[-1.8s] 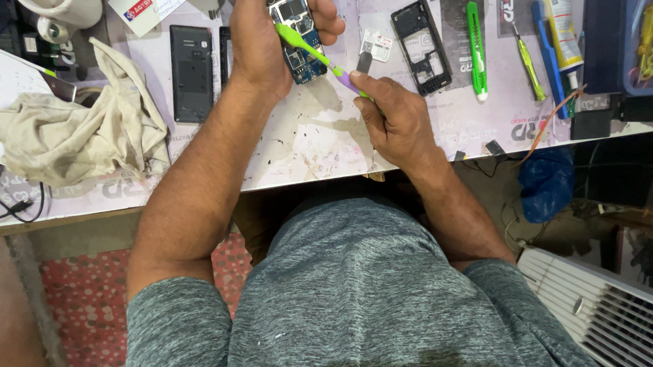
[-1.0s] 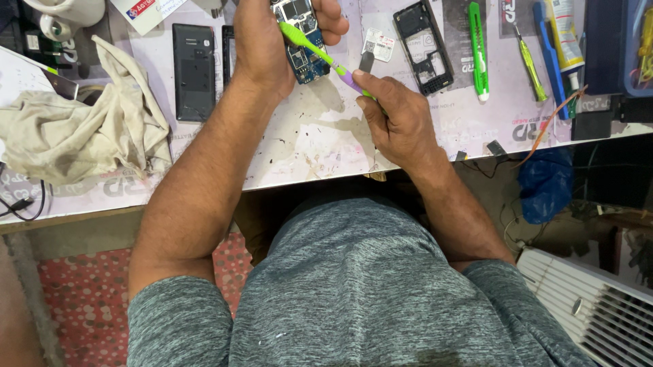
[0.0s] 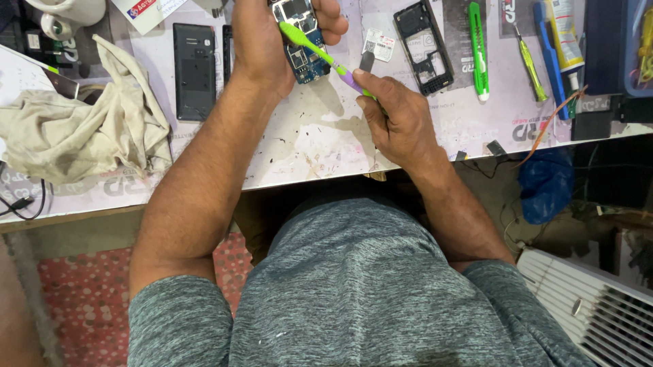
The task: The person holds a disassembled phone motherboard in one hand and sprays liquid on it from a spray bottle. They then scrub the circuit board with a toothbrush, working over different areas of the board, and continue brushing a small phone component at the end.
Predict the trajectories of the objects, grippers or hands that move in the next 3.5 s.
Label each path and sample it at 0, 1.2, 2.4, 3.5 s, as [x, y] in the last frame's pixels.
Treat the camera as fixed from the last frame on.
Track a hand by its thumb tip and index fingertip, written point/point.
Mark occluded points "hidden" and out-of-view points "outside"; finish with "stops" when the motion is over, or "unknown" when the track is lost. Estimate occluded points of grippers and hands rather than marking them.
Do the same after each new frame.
blue phone circuit board: [300, 37] [289, 34] [300, 34] [300, 19]
green and purple toothbrush: [331, 61] [329, 63] [343, 57] [352, 42]
right hand: [359, 100]/[359, 71] [359, 102]/[357, 72] [361, 93]/[359, 65] [372, 85]/[369, 55]

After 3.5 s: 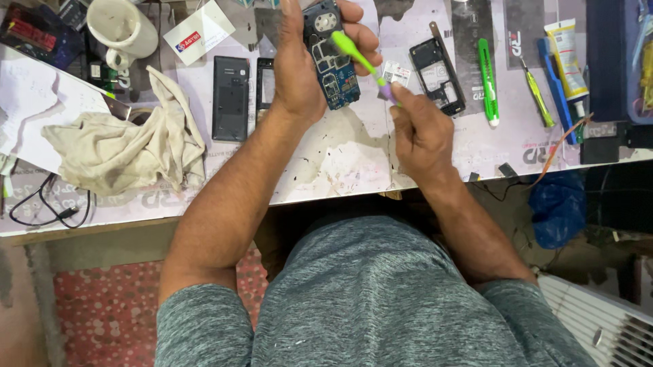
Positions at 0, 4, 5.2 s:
blue phone circuit board: [331, 55] [327, 68] [343, 64]
green and purple toothbrush: [375, 74] [378, 59] hidden
left hand: [279, 7]/[351, 17] [281, 18]/[323, 29] [354, 40]/[376, 38]
right hand: [392, 112]/[391, 86] [360, 108]/[375, 86] unknown

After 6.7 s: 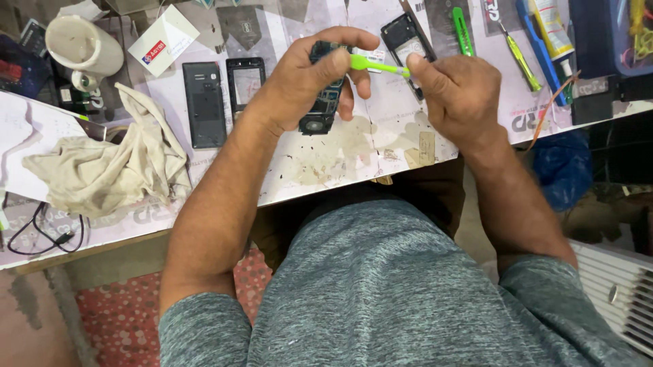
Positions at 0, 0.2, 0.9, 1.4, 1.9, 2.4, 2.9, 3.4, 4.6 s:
blue phone circuit board: [325, 90] [334, 63] [340, 73] [343, 77] [341, 77] [341, 77] [340, 79] [339, 83] [344, 82]
green and purple toothbrush: [402, 71] [442, 53] [422, 95] [409, 94] [407, 91] [407, 92] [404, 98] [391, 94] [404, 89]
left hand: [342, 54]/[373, 44] [370, 71]/[368, 42] [368, 60]/[357, 39] [366, 70]/[361, 42] [367, 70]/[360, 42] [369, 65]/[361, 41] [370, 67]/[360, 42] [369, 76]/[360, 46] [367, 74]/[362, 49]
right hand: [428, 64]/[414, 49] [439, 70]/[450, 42] [428, 110]/[434, 88] [421, 107]/[419, 85] [417, 104]/[411, 85] [422, 102]/[414, 85] [422, 107]/[414, 89] [402, 113]/[402, 88] [416, 99]/[406, 81]

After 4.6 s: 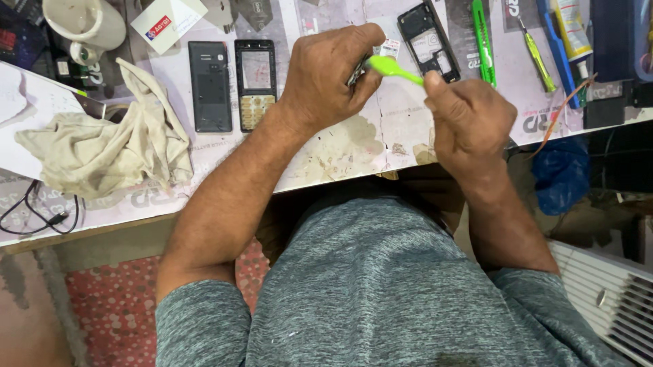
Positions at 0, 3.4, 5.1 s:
blue phone circuit board: [358, 71] outside outside
green and purple toothbrush: [420, 82] outside outside
left hand: [382, 64]/[380, 36] outside outside
right hand: [431, 93]/[424, 73] outside outside

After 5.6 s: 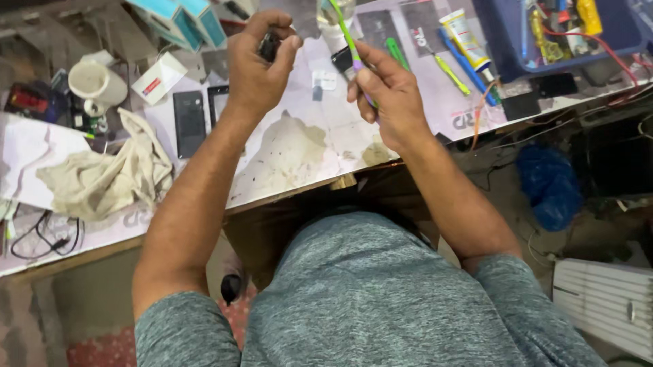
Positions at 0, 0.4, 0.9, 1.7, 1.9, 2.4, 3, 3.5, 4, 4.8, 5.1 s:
blue phone circuit board: [268, 46] [255, 62] [269, 72] [276, 74] [276, 75] [281, 76] stops
green and purple toothbrush: [353, 53] [324, 76] [315, 90] [336, 88] [329, 86] [320, 85] [325, 84] [318, 86] [320, 86] [324, 83] [323, 89]
left hand: [294, 38]/[287, 23] [275, 50]/[279, 46] [292, 73]/[288, 59] [295, 67]/[285, 56] [294, 69]/[286, 54] [297, 75]/[289, 54] [298, 75]/[290, 54] [299, 73]/[290, 54] [300, 74]/[291, 56] [299, 77]/[290, 57] [303, 72]/[293, 58]
right hand: [361, 71]/[354, 44] [332, 93]/[316, 83] [321, 103]/[308, 94] [346, 104]/[335, 80] [341, 103]/[327, 78] stops

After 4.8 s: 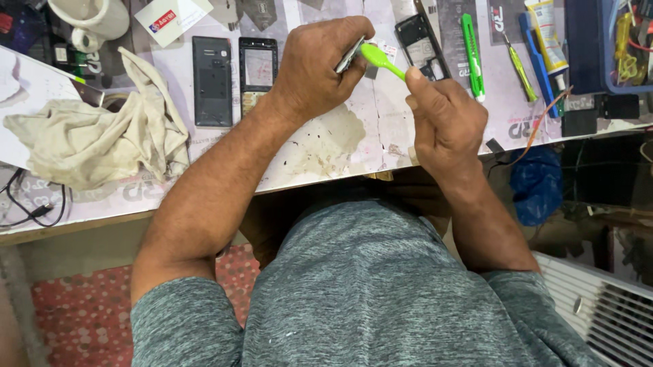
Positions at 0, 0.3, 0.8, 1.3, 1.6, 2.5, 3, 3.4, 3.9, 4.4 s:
green and purple toothbrush: [403, 76] [399, 82] [399, 79] [401, 77] [398, 78] [401, 83] [405, 85] [405, 76] [394, 78] [387, 77]
right hand: [411, 97]/[407, 72] [411, 98]/[408, 72] [412, 98]/[407, 72] [410, 97]/[404, 72] [409, 97]/[403, 72] [417, 100]/[411, 73] [414, 100]/[412, 76] [414, 94]/[413, 70] [401, 99]/[405, 74] [390, 94]/[397, 73]

